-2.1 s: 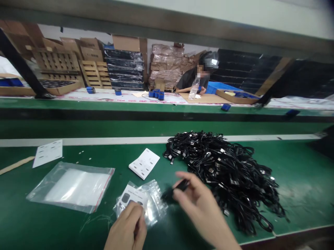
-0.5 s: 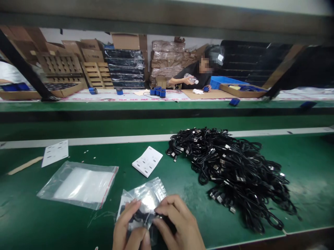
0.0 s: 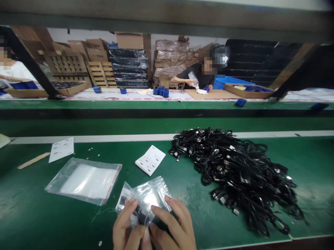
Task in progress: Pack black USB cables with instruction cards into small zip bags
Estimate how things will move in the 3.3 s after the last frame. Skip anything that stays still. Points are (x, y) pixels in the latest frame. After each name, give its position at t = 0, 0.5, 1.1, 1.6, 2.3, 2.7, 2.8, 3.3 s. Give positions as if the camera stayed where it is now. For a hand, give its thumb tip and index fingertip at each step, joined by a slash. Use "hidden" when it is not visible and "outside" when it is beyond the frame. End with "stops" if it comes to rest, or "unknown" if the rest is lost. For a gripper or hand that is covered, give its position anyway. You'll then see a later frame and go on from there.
small clear zip bag: (134, 206) (135, 212) (137, 216) (137, 221) (141, 231) (140, 231) (142, 231) (145, 228)
printed instruction card: (127, 199) (127, 204) (133, 215) hidden hidden (141, 241) (143, 239) (147, 233)
coiled black USB cable: (141, 215) (140, 222) (142, 219) (141, 225) (136, 231) (130, 227) (131, 233) (138, 233)
left hand: (138, 226)/(150, 234) (139, 229)/(150, 239) (137, 227)/(148, 235) (139, 228)/(148, 241) (152, 242)/(149, 205) (146, 213)/(144, 217) (144, 212)/(143, 218) (138, 206)/(140, 214)
right hand: (156, 223)/(149, 230) (160, 221)/(155, 222) (161, 219)/(156, 222) (162, 224)/(157, 232) (147, 232)/(147, 235) (150, 223)/(151, 218) (153, 213)/(158, 223) (158, 207)/(158, 215)

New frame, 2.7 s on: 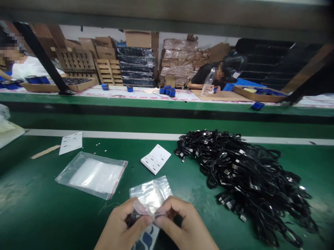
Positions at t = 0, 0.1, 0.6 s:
printed instruction card: (147, 238) (148, 236) (153, 231)
coiled black USB cable: (136, 224) (137, 229) (144, 230)
left hand: (152, 211)/(150, 215) (150, 210)/(148, 215) (144, 203)/(145, 211)
right hand: (156, 221)/(157, 217) (159, 212)/(163, 222) (164, 206)/(164, 214)

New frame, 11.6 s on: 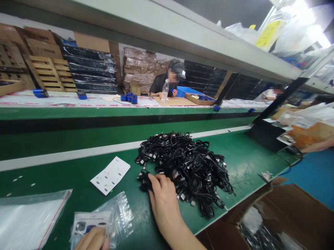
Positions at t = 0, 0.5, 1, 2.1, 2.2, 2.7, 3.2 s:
small clear zip bag: hidden hidden (96, 224) (90, 227) (93, 227) (101, 227) (106, 236)
printed instruction card: hidden hidden (94, 220) (84, 223) (85, 224) (91, 220) hidden
coiled black USB cable: (146, 182) (148, 191) (145, 183) (109, 236) (105, 234) (105, 231) (101, 237)
right hand: (156, 187)/(151, 173) (163, 192)/(157, 193) (150, 195)/(142, 195) (119, 235)/(114, 249) (120, 240)/(113, 246) (118, 239)/outside (117, 236)/(115, 246)

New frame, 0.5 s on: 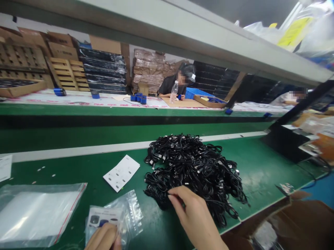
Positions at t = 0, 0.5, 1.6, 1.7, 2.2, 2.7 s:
small clear zip bag: hidden (108, 218) (104, 220) (106, 221) (113, 221) (117, 230)
printed instruction card: hidden (107, 214) (98, 216) (99, 217) (105, 213) hidden
coiled black USB cable: (158, 191) (154, 183) (121, 231) (117, 228) (117, 226) (113, 232)
right hand: (174, 194)/(167, 194) (159, 195)/(151, 194) (130, 231)/(125, 245) (131, 236)/(125, 242) (130, 236)/(119, 249) (127, 232)/(126, 242)

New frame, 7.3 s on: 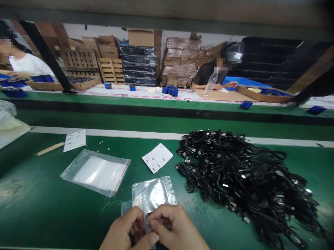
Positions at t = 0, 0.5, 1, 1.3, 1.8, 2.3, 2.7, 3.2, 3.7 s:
small clear zip bag: (136, 217) (136, 205) (132, 207) (134, 205) (135, 205) (134, 206) (134, 206) (130, 196) (125, 195)
printed instruction card: hidden hidden hidden (154, 157) (154, 157) (154, 167) (156, 157) (147, 224) (142, 231)
right hand: (151, 225)/(144, 227) (154, 226)/(143, 217) (156, 215)/(152, 221) (155, 196)/(152, 199) (151, 169)/(151, 160) (160, 167)/(162, 171) (161, 159)/(162, 167) (151, 220)/(145, 224) (140, 239)/(146, 222)

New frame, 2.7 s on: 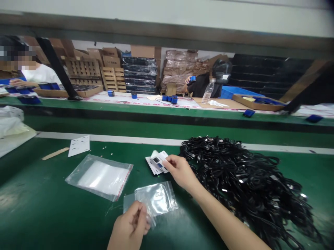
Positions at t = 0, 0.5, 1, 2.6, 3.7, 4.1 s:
small clear zip bag: (138, 210) (134, 199) (130, 198) (143, 202) stops
printed instruction card: (159, 161) (151, 226) (147, 233) (141, 203) stops
coiled black USB cable: hidden hidden hidden hidden (169, 208) (165, 217)
left hand: (148, 205)/(148, 220) (136, 203)/(136, 219) (129, 204)/(132, 215) (153, 218)/(155, 231) (154, 211)/(156, 221) (153, 216)/(157, 221)
right hand: (164, 164)/(165, 171) (154, 223)/(149, 227) (145, 242)/(149, 226) (167, 209)/(162, 205) (175, 210)/(178, 202) (171, 224)/(169, 226)

